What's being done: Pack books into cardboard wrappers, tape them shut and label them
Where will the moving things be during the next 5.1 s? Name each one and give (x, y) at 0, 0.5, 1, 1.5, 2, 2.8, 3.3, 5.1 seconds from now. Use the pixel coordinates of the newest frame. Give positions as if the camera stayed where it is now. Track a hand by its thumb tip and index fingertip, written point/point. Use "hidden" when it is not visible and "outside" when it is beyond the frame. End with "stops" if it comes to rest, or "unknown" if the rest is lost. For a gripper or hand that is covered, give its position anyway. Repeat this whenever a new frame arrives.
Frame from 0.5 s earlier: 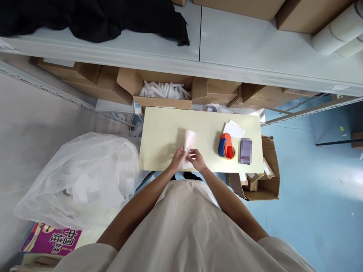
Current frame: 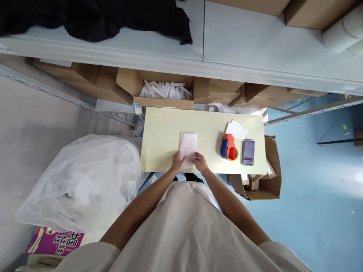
pink item in translucent white wrap: (188, 149) (159, 126) (153, 121) stops
left hand: (185, 156)/(183, 154) (159, 137)/(155, 132) (154, 131)/(150, 126) (164, 149)/(163, 140) (160, 179)/(157, 169) outside outside outside

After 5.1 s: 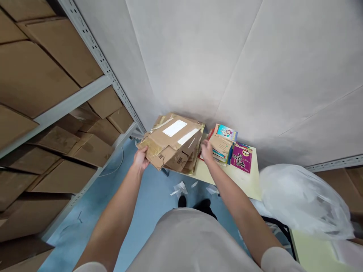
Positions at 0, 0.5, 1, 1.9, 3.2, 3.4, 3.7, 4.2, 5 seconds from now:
small cardboard box with white labels: (170, 138) (157, 124) (189, 142) outside outside outside outside outside outside
left hand: (149, 147)/(148, 143) (133, 140)/(132, 135) (164, 142)/(162, 136) outside outside outside outside outside outside
right hand: (199, 144)/(199, 137) (178, 161)/(178, 155) (231, 145)/(230, 140) outside outside outside outside outside outside

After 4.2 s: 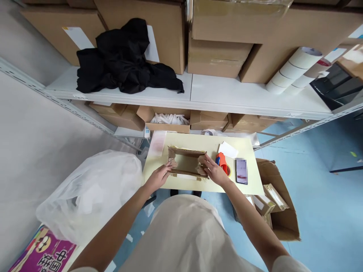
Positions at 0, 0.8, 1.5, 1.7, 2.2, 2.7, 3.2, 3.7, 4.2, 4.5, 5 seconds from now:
small cardboard box with white labels: (187, 162) (185, 164) (185, 167) (185, 169) (182, 172) (184, 168) (183, 168) (187, 166) (192, 163) (196, 162) (197, 163)
left hand: (169, 174)/(172, 173) (169, 164)/(169, 166) (171, 163)/(170, 157) (171, 163)/(169, 157) (169, 169)/(169, 162) (170, 167)/(172, 161) (170, 167)/(171, 157) (174, 167)/(175, 157) (189, 174)/(189, 159) (188, 171)/(187, 158) (189, 174)/(187, 161)
right hand: (207, 169)/(200, 160) (202, 171)/(203, 161) (202, 170)/(206, 149) (202, 165)/(203, 150) (200, 169)/(196, 159) (201, 164)/(203, 150) (200, 168)/(198, 160) (198, 169)/(202, 156) (198, 167)/(201, 155) (217, 168)/(220, 162) (216, 170)/(218, 170)

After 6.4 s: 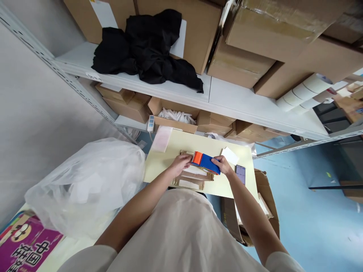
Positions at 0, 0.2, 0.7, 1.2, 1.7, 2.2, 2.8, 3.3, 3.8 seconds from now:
small cardboard box with white labels: (193, 173) (193, 173) (193, 173) (193, 173) (197, 170) (198, 169) (200, 164) (201, 160) (200, 157)
orange and blue tape dispenser: (206, 162) (206, 162) (209, 160) (213, 165) (213, 165) (213, 164) (219, 160) (233, 162) (225, 162)
left hand: (194, 156)/(193, 158) (189, 152)/(192, 158) (182, 151)/(180, 155) (175, 156)/(172, 159) (182, 166)/(182, 165) (187, 181)/(194, 153) (187, 170)/(191, 155) (183, 167)/(186, 152) (206, 176)/(205, 151)
right hand: (211, 159)/(218, 166) (211, 160)/(218, 166) (214, 159)/(221, 164) (216, 163)/(225, 168) (215, 164)/(225, 169) (216, 163)/(225, 169) (221, 158)/(231, 163) (235, 161)/(244, 165) (227, 162)/(234, 165)

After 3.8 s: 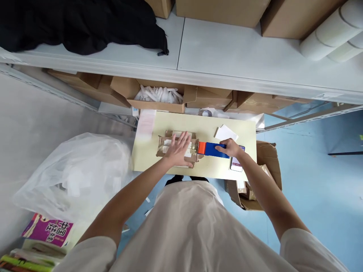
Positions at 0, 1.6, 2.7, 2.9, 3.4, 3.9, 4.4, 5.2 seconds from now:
small cardboard box with white labels: (178, 148) (177, 152) (179, 149) (180, 149) (179, 149) (178, 160) (181, 156) (178, 154)
left hand: (191, 165)/(190, 137) (164, 149)/(154, 134) (158, 144)/(162, 140) (157, 154)/(160, 149) (166, 154)/(165, 148) (162, 151)/(161, 142) (172, 166)/(173, 150) (162, 161)/(161, 147)
right hand: (216, 148)/(225, 151) (212, 159)/(214, 151) (197, 149)/(199, 142) (198, 166)/(200, 152) (201, 150)/(201, 151) (187, 167)/(184, 167) (199, 165)/(199, 157) (187, 169)/(200, 148)

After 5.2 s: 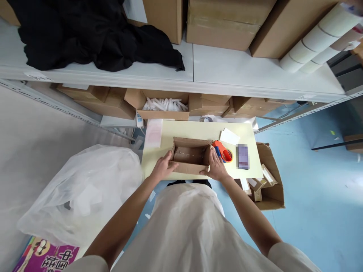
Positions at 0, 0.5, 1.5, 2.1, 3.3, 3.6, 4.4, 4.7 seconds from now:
pink item in translucent white wrap: (154, 133) (153, 134) (148, 131) (194, 148) (188, 144) (188, 144) hidden hidden
small cardboard box with white labels: (191, 156) (191, 150) stops
left hand: (177, 164)/(174, 152) (157, 142)/(155, 141) (140, 142)/(137, 135) (183, 148)/(190, 143) (172, 155)/(170, 145) (174, 154)/(169, 147) (184, 156)/(181, 145) (192, 160)/(192, 145)
right hand: (201, 170)/(211, 148) (203, 162)/(210, 141) (202, 163)/(210, 141) (202, 163)/(210, 141) (208, 150)/(209, 140) (206, 148)/(207, 133) (203, 157)/(203, 141) (201, 160)/(203, 143)

